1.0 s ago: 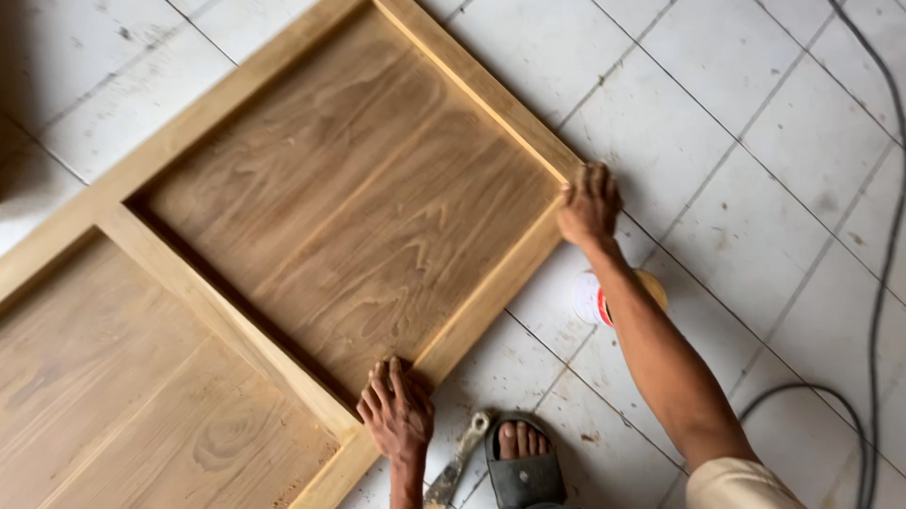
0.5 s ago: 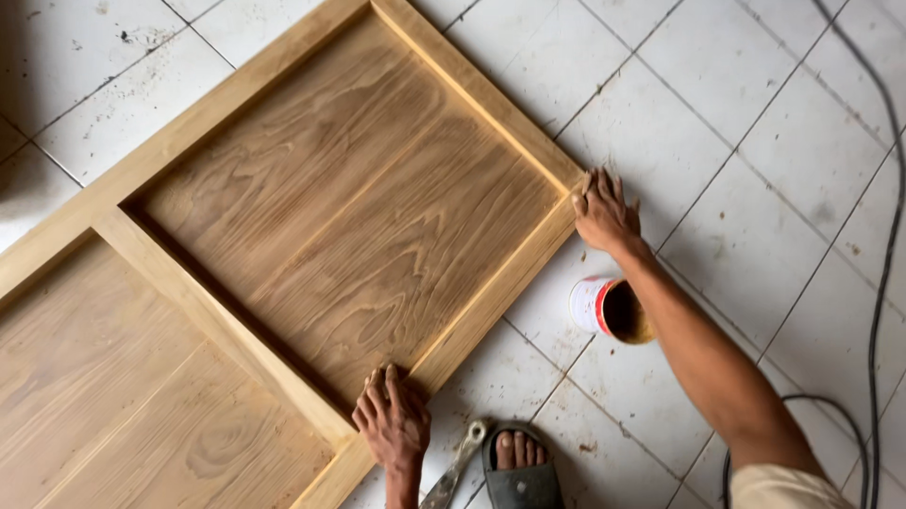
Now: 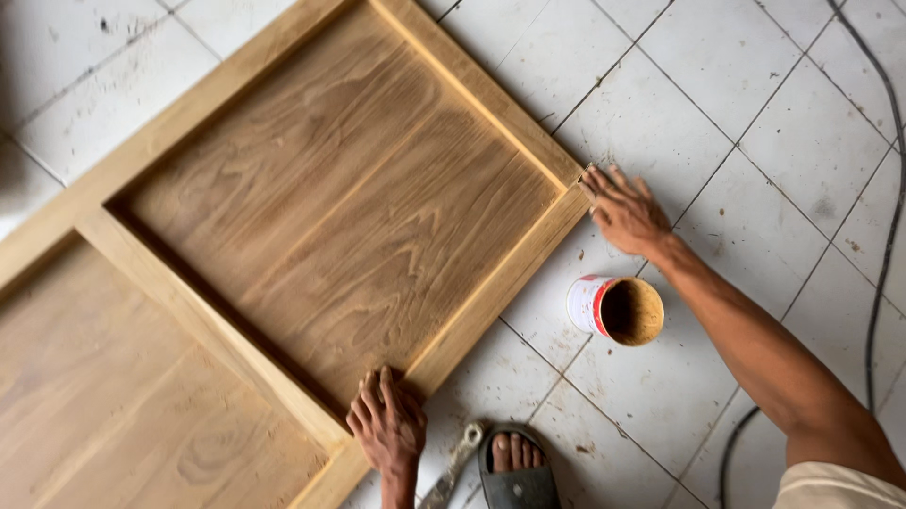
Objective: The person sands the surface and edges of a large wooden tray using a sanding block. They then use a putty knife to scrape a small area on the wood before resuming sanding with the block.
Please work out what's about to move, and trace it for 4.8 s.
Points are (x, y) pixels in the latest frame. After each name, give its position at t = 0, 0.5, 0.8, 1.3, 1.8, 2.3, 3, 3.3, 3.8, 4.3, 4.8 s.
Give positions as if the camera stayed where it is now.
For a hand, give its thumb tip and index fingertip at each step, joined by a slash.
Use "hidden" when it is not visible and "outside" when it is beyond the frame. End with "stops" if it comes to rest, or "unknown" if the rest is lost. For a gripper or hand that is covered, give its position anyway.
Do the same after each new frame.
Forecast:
small sanding block: (592, 184) (589, 184) (554, 212) (564, 180) (587, 196) (521, 258) (480, 342) (385, 405) (351, 431) (315, 472) (335, 491)
left hand: (399, 391)/(385, 368) (405, 392)/(389, 368) (403, 392)/(385, 367) (405, 388)/(383, 365) (402, 386)/(383, 362) (357, 410)/(367, 398) outside outside outside outside outside
right hand: (592, 209)/(582, 176) (580, 215)/(569, 177) (560, 238)/(537, 211) (532, 206)/(549, 179) (562, 199)/(594, 177) (502, 279)/(510, 246) (448, 382)/(458, 339) (392, 443)/(355, 421) (361, 479)/(340, 435) outside/(302, 479) outside/(325, 488)

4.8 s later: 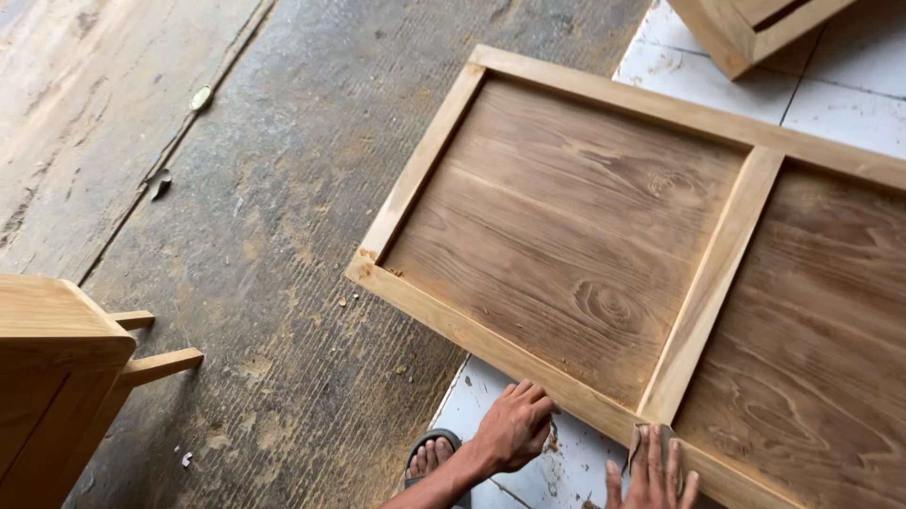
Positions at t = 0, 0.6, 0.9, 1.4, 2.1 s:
small sanding block: (650, 440) (650, 427) (663, 396) (650, 432) (645, 429)
left hand: (549, 422)/(554, 414) (547, 438)/(568, 391) stops
right hand: (608, 461)/(646, 428) (609, 442)/(645, 414) (625, 414)/(659, 390) (633, 423)/(648, 392) (615, 446)/(638, 419)

